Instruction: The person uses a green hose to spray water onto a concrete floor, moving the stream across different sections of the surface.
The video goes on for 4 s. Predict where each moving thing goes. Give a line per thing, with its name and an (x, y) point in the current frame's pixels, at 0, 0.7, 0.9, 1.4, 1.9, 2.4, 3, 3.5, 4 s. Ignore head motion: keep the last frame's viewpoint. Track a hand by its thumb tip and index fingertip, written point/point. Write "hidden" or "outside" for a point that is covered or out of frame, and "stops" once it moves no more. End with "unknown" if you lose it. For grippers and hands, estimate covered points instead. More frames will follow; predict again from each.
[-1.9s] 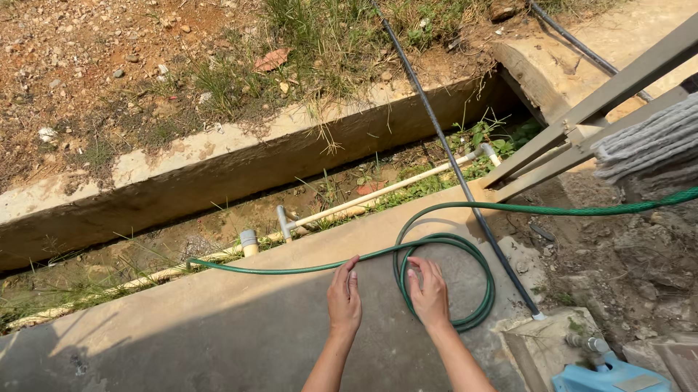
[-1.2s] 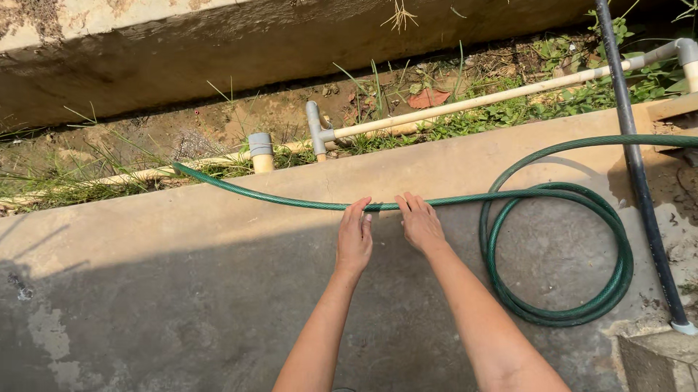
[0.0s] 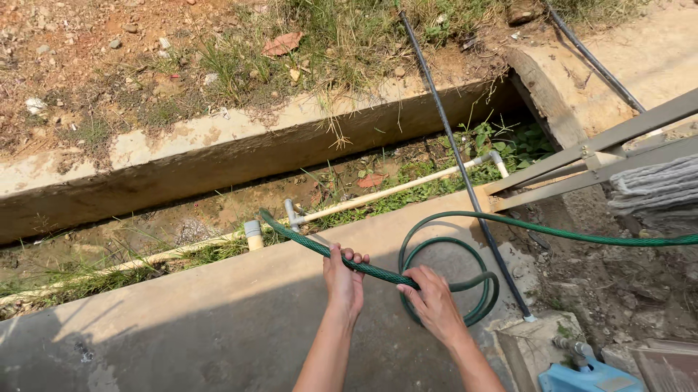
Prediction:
green garden hose: (436, 285) (498, 346) (512, 361) (504, 356) (504, 339) (511, 334) (533, 369) (514, 354) outside
left hand: (334, 245)/(340, 248) (528, 289)/(539, 310) (564, 294)/(574, 318) (539, 283)/(550, 308) (529, 265)/(539, 287) (536, 263)/(547, 285) (574, 312)/(581, 321) outside outside
right hand: (399, 286)/(406, 278) (682, 338)/(674, 320) outside outside (683, 167)/outside (673, 172)/(696, 179) (566, 200)/(538, 209) (521, 289)/(497, 278) outside

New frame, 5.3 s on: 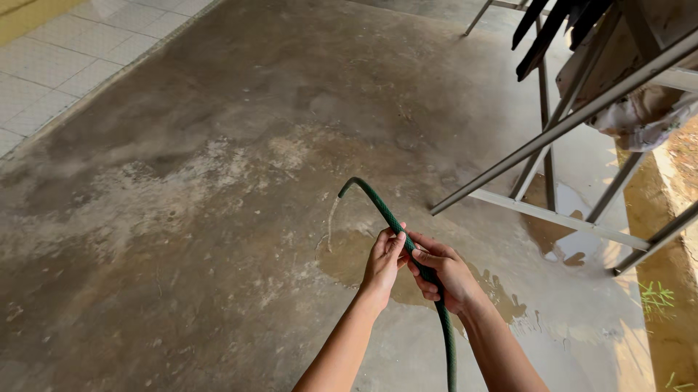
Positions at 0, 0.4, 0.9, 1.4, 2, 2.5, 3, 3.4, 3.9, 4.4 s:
green garden hose: (440, 303) (363, 253) (258, 200) (159, 232) (79, 235) (52, 215) (31, 235) (18, 255) (12, 251) outside
left hand: (400, 234)/(405, 226) (318, 200)/(320, 190) (229, 180)/(226, 172) (116, 214)/(116, 206) (82, 233)/(81, 230) (97, 230)/(103, 232) outside/(18, 241) outside outside outside/(2, 238)
right hand: (417, 252)/(404, 232) (331, 214)/(319, 197) (250, 198)/(233, 184) (159, 234)/(140, 221) (61, 209)/(70, 220) outside outside outside outside outside

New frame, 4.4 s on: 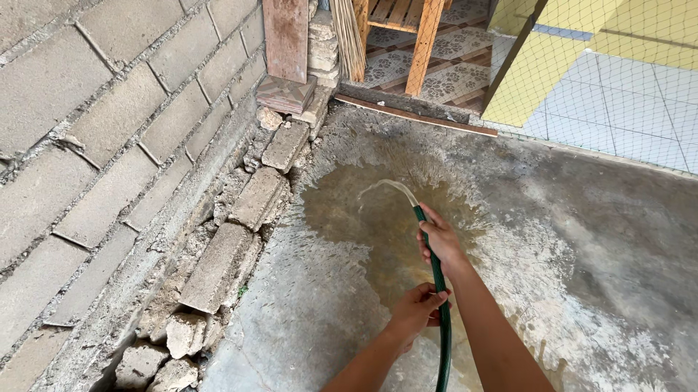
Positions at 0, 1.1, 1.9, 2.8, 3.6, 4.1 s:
green garden hose: (441, 285) (437, 308) (443, 309) (465, 308) (469, 311) (490, 321)
left hand: (443, 292)/(447, 295) (403, 287)/(405, 281) (404, 283)/(406, 280) (399, 293)/(403, 288) (401, 297)/(405, 293) (411, 300)/(416, 297)
right hand: (423, 222)/(423, 204) (428, 231)/(429, 211) (437, 225)/(436, 204) (480, 220)/(483, 201) (480, 220)/(478, 199) (515, 229)/(515, 211)

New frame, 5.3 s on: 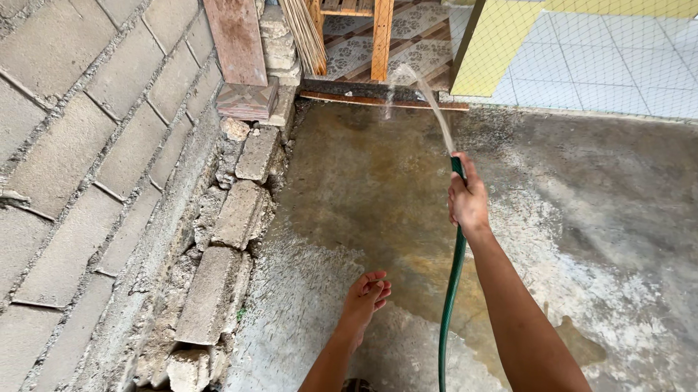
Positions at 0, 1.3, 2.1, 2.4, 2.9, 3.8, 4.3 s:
green garden hose: (455, 274) (528, 309) (579, 325) (597, 334) (597, 358) (530, 355) (499, 353)
left hand: (380, 281)/(385, 275) (428, 288)/(433, 283) (466, 296)/(470, 291) (476, 295)/(479, 291) (475, 296)/(478, 291) (407, 302)/(409, 295) (375, 320)/(377, 311)
right hand: (453, 175)/(452, 156) (550, 212)/(546, 192) (622, 227)/(621, 208) (624, 239)/(621, 221) (589, 271)/(583, 253) (481, 281)/(464, 267) (450, 277)/(436, 259)

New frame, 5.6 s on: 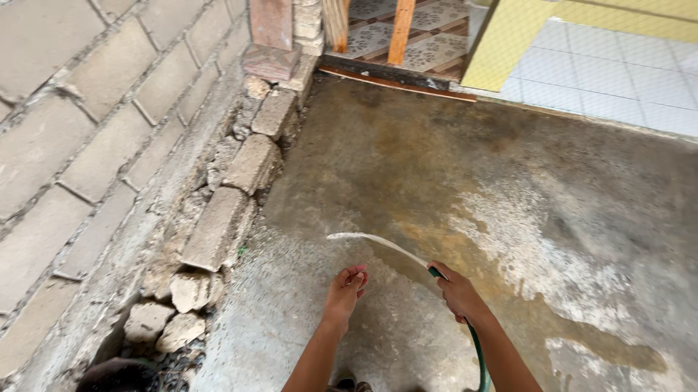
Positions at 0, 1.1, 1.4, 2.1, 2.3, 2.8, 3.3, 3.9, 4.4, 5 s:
green garden hose: (477, 343) outside outside outside outside (599, 388) (632, 355) (661, 346) outside outside
left hand: (360, 274)/(364, 269) (445, 290)/(451, 285) (479, 291)/(483, 287) (485, 277)/(489, 271) (485, 262)/(490, 258) (482, 252)/(487, 248) (488, 250)/(494, 246) (505, 254)/(512, 250) (518, 259)/(524, 255) (530, 260)/(535, 257)
right hand: (440, 280)/(429, 264) (581, 338)/(577, 317) (610, 354)/(605, 331) (596, 362)/(590, 342) (605, 352)/(605, 333) (631, 319)/(635, 299) (675, 290)/(678, 271) outside outside outside

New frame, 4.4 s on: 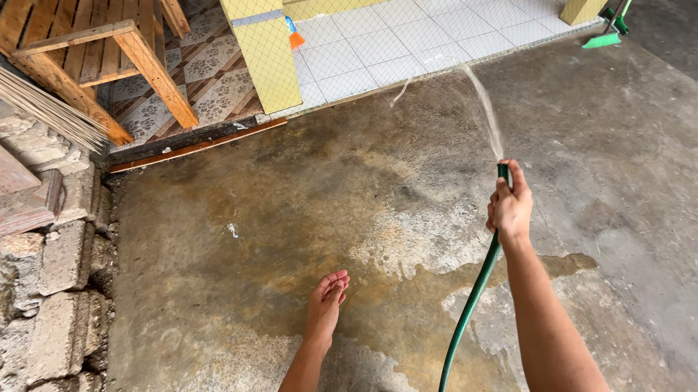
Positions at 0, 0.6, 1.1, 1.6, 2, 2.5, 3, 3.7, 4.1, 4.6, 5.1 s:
green garden hose: (482, 279) (504, 266) (497, 294) (489, 337) (503, 355) (545, 368) (558, 364) (534, 380) outside outside (425, 391)
left hand: (340, 282)/(345, 273) (351, 276)/(356, 268) (357, 276)/(362, 269) (362, 274)/(369, 267) (363, 273)/(370, 265) (401, 279)/(405, 271) (418, 301)/(423, 292) (378, 335)/(381, 324) (339, 380)/(342, 366) outside outside
right hand: (502, 179)/(499, 164) (532, 160)/(529, 144) (497, 205)/(495, 188) (465, 250)/(461, 237) (464, 282)/(456, 273) (507, 299)/(494, 287) (537, 286)/(529, 269) (484, 305)/(465, 288) (439, 339)/(422, 321) (394, 367)/(375, 357) (350, 378)/(331, 372)

